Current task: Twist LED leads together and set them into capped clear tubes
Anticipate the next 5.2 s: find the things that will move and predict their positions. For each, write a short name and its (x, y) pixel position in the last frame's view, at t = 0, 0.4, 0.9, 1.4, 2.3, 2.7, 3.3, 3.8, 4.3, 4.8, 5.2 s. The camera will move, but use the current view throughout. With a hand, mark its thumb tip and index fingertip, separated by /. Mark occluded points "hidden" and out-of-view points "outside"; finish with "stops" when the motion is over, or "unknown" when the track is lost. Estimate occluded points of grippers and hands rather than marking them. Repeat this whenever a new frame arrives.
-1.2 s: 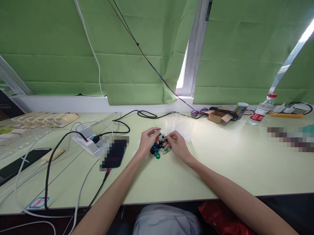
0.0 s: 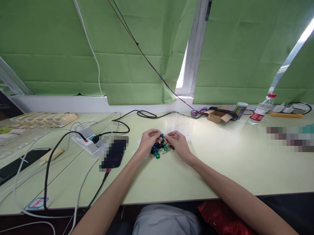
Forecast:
left hand: (164, 131)/(161, 133) (163, 132)/(161, 133) (162, 131)/(155, 131) (162, 131)/(156, 130) (164, 132)/(157, 130) (165, 132)/(159, 131) (166, 133)/(163, 134) stops

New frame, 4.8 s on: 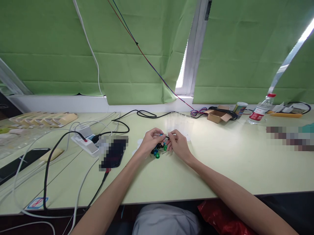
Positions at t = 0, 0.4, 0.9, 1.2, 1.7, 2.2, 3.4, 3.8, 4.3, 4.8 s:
right hand: (169, 133)/(169, 138) (166, 137)/(166, 136) (167, 134)/(170, 143) (168, 133)/(169, 144) (169, 133)/(169, 138) (165, 137)/(167, 136) (168, 134)/(169, 136) (167, 137)/(167, 136) (168, 134)/(169, 143) (169, 133)/(169, 140)

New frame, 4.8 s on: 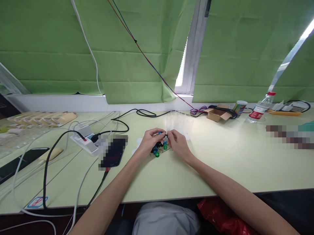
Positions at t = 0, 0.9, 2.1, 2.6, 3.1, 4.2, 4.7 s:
right hand: (168, 132)/(168, 139) (169, 132)/(169, 144) (168, 132)/(168, 143) (165, 137)/(166, 137) (167, 133)/(168, 144) (168, 133)/(168, 145) (164, 139)/(165, 136)

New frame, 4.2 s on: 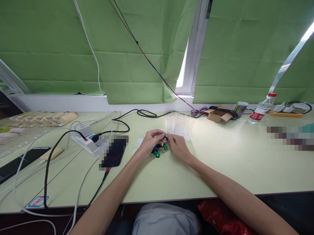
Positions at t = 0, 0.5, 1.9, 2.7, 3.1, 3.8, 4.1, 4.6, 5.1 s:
right hand: (168, 133)/(169, 145) (165, 139)/(166, 137) (165, 137)/(167, 140) (165, 137)/(167, 137) (165, 137)/(166, 138) (167, 134)/(168, 142) (165, 137)/(166, 137) (167, 135)/(169, 144) (165, 137)/(166, 138)

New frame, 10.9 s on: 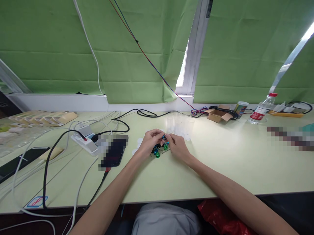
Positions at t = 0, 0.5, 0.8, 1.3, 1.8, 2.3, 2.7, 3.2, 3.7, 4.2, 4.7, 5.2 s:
right hand: (167, 135)/(169, 144) (165, 138)/(166, 138) (166, 136)/(168, 144) (164, 139)/(166, 140) (166, 136)/(169, 144) stops

